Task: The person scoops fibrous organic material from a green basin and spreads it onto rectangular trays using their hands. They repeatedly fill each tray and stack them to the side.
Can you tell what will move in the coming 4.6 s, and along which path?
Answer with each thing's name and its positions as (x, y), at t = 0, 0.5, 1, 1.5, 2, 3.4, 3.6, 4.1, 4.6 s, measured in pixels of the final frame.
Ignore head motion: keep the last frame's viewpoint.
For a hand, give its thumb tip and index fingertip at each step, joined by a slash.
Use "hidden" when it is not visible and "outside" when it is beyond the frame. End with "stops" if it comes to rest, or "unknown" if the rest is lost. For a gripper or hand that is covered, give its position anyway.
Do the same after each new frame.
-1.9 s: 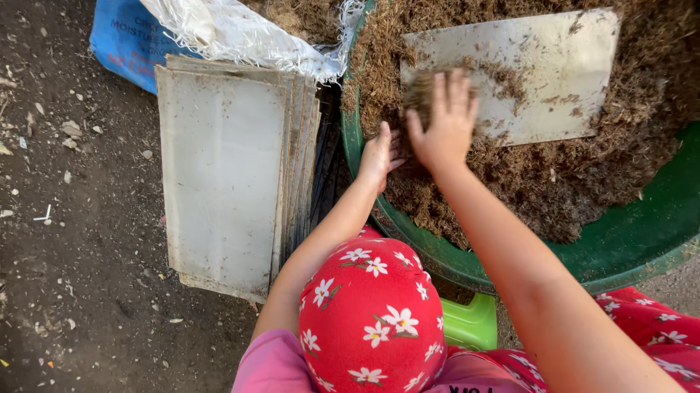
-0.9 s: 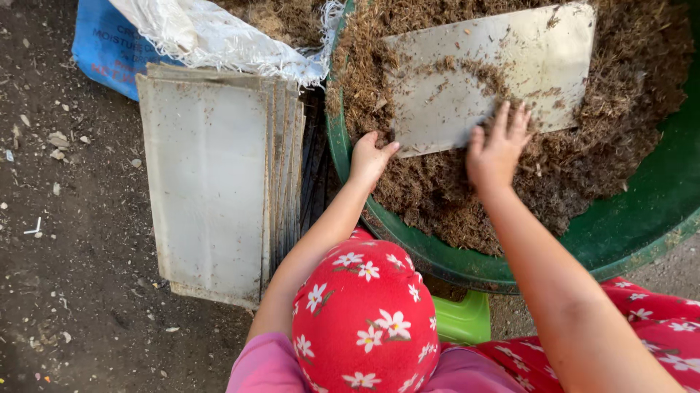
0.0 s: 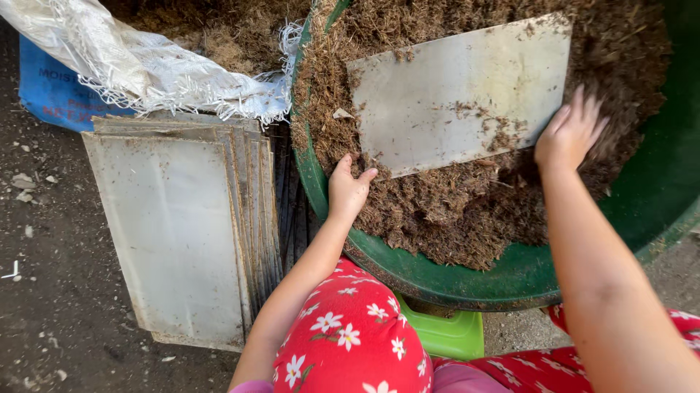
pale rectangular metal tray: (459, 96) (458, 81) (460, 81) (457, 82) (452, 90) (456, 104) (460, 101) (459, 94) (464, 89)
clump of brown fibrous material: (580, 120) (433, 206) (449, 207) (432, 132) (560, 111) (542, 24) (560, 90) (485, 122) (509, 188)
left hand: (375, 170)/(348, 152) (377, 150)/(349, 131) (376, 149)/(348, 130) (375, 152)/(347, 134) (367, 167)/(340, 151) (371, 169)/(345, 153) (370, 168)/(344, 152) (365, 166)/(339, 149) (372, 158)/(345, 141)
right hand: (564, 102)/(580, 83) (440, 205)/(477, 184) (438, 221)/(451, 186) (408, 163)/(431, 122) (533, 106)/(547, 87) (522, 46)/(530, 12) (538, 77)/(562, 53) (461, 128)/(460, 101) (505, 176)/(533, 157)

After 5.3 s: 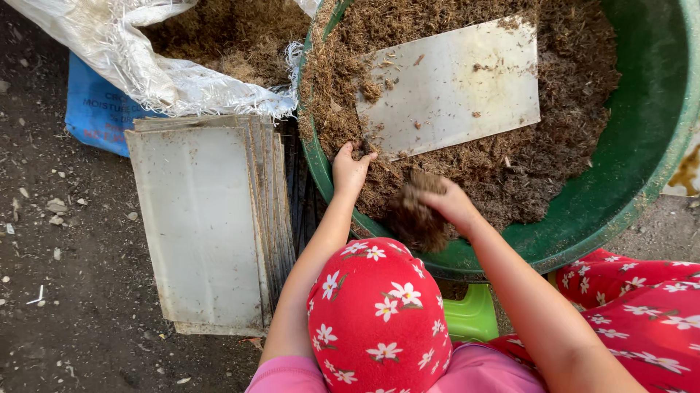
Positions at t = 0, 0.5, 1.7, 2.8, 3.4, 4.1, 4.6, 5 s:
pale rectangular metal tray: (448, 88) (450, 94) (425, 79) (400, 82) (403, 99) (421, 116) (433, 109) (434, 122)
clump of brown fibrous material: (421, 194) (358, 99) hidden hidden (437, 170) (484, 93) (403, 124) (454, 44)
left hand: (375, 154)/(350, 140) (369, 163)/(346, 153) (359, 106)/(349, 99) (293, 43)/(323, 33) (331, 128)/(310, 109) (346, 160)/(346, 164) (358, 158)/(357, 157) (354, 163)/(358, 168)
right hand: (421, 195)/(426, 182) (362, 128)/(357, 107) (437, 186)/(460, 168) (403, 222)/(408, 185) (428, 183)/(434, 158) (457, 112)/(477, 80) (389, 149)/(394, 107) (435, 67)/(450, 21)

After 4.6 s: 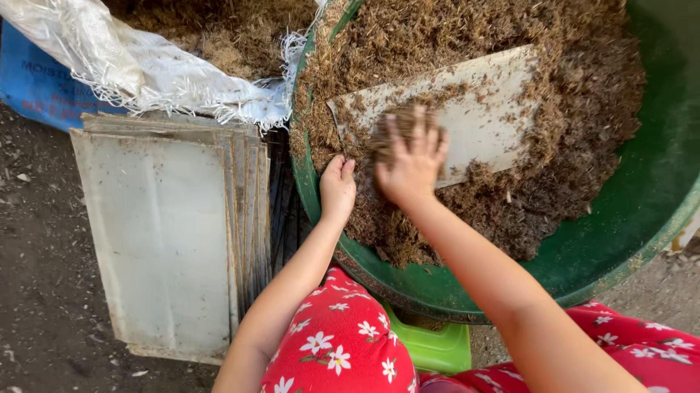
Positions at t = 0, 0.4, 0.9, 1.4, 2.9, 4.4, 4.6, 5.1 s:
pale rectangular metal tray: (437, 120) (437, 134) (444, 130) (454, 124) (456, 123) (434, 122) (444, 124) (451, 125)
clump of brown fibrous material: (405, 133) (473, 52) (489, 68) (378, 141) (449, 170) (539, 130) (452, 112) (460, 168)
left hand: (350, 161)/(350, 159) (346, 167)/(350, 173) (360, 160)/(359, 157) (326, 155)/(345, 152) (378, 160)/(375, 169) (349, 179)/(347, 172) (351, 174)/(352, 171) (335, 160)/(342, 172)
right hand: (386, 158)/(398, 114) (448, 74)/(473, 26) (475, 62)/(523, 23) (362, 163)/(367, 125) (447, 199)/(467, 148) (514, 122)/(543, 98) (429, 112)/(454, 81) (441, 179)/(436, 151)

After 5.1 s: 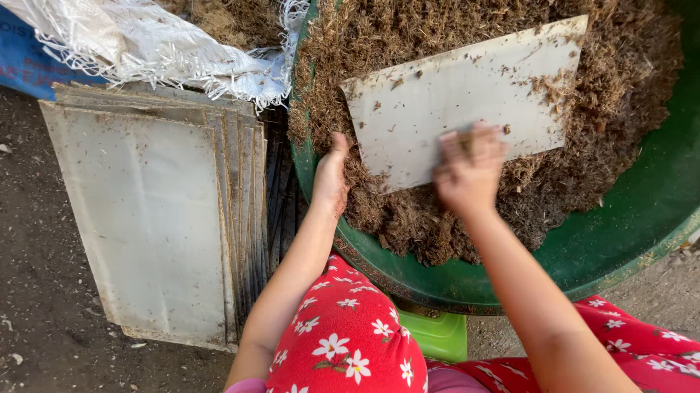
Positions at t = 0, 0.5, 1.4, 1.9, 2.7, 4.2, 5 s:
pale rectangular metal tray: (462, 104) (448, 105) (440, 67) (472, 69) (512, 31) (146, 217) (146, 217)
clump of brown fibrous material: (468, 151) (387, 67) hidden hidden hidden hidden hidden
left hand: (336, 138)/(343, 150) (355, 147)/(333, 163) (353, 88)/(350, 73) (435, 51)/(425, 34) outside (171, 32)/outside (383, 53)/outside
right hand: (447, 161)/(444, 132) (370, 91)/(370, 40) (598, 123)/(608, 85) (613, 115)/(622, 68) (643, 106)/(653, 48) outside (637, 211)/(631, 201)

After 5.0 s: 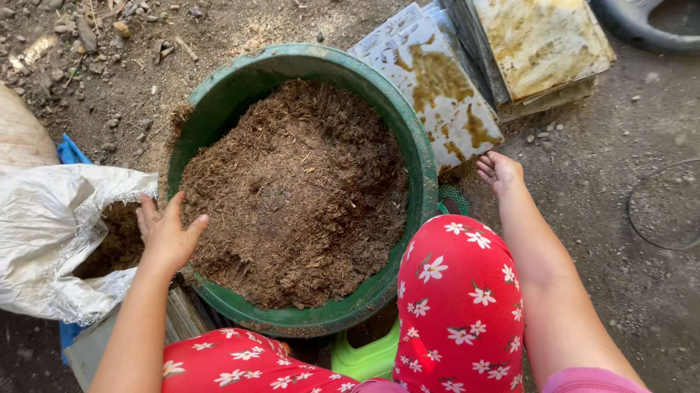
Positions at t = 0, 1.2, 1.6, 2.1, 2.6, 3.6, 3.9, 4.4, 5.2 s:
rectangular metal tray with brown stains: (432, 93) (441, 77) (442, 79) (484, 60) (338, 54) (284, 199) (278, 201) (266, 202) (265, 203)
clump of brown fibrous material: hidden hidden hidden hidden hidden hidden (408, 198) (382, 226) (342, 127)
left hand: (208, 219)/(180, 192) (216, 219)/(184, 191) (217, 218)/(185, 190) (225, 206)/(193, 178) (192, 218)/(165, 198) (254, 264)/(255, 259) (256, 259)/(260, 254) (266, 245)/(265, 241) (273, 253)/(264, 252)
right hand: (489, 147)/(485, 143) (509, 87)/(515, 89) (518, 89)/(515, 85) outside outside (383, 155)/(379, 127) (402, 191)/(405, 162) (379, 242)/(381, 215) (336, 138)/(337, 123)

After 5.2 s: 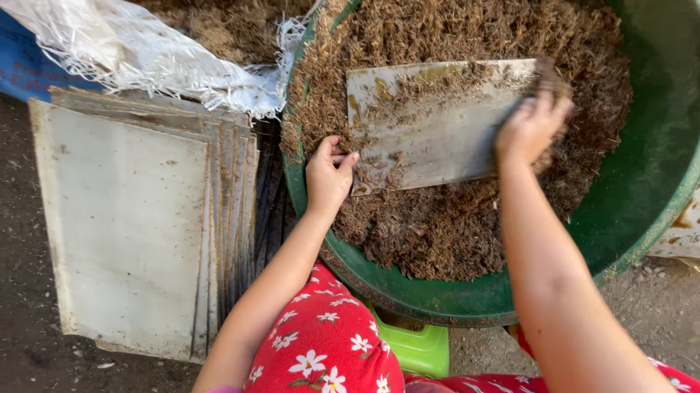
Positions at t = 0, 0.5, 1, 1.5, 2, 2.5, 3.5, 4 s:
rectangular metal tray with brown stains: (443, 126) (447, 122) (432, 127) (433, 124) (442, 116) (451, 112) (456, 118) (448, 122)
clump of brown fibrous material: (545, 96) (374, 90) (540, 92) (497, 138) (475, 216) (442, 221) (423, 44) (482, 142)
left hand: (355, 155)/(341, 141) (352, 153)/(342, 140) (349, 158)/(335, 145) (345, 154)/(331, 143) (352, 143)/(337, 130) (362, 148)/(349, 127) (364, 183)/(354, 161) (356, 185)/(342, 167)
right hand: (527, 101)/(541, 84) (358, 99)/(355, 61) (532, 69)/(542, 61) (478, 139)/(494, 108) (451, 215)/(489, 196) (434, 240)/(447, 209) (403, 56)/(408, 32) (451, 162)/(455, 134)

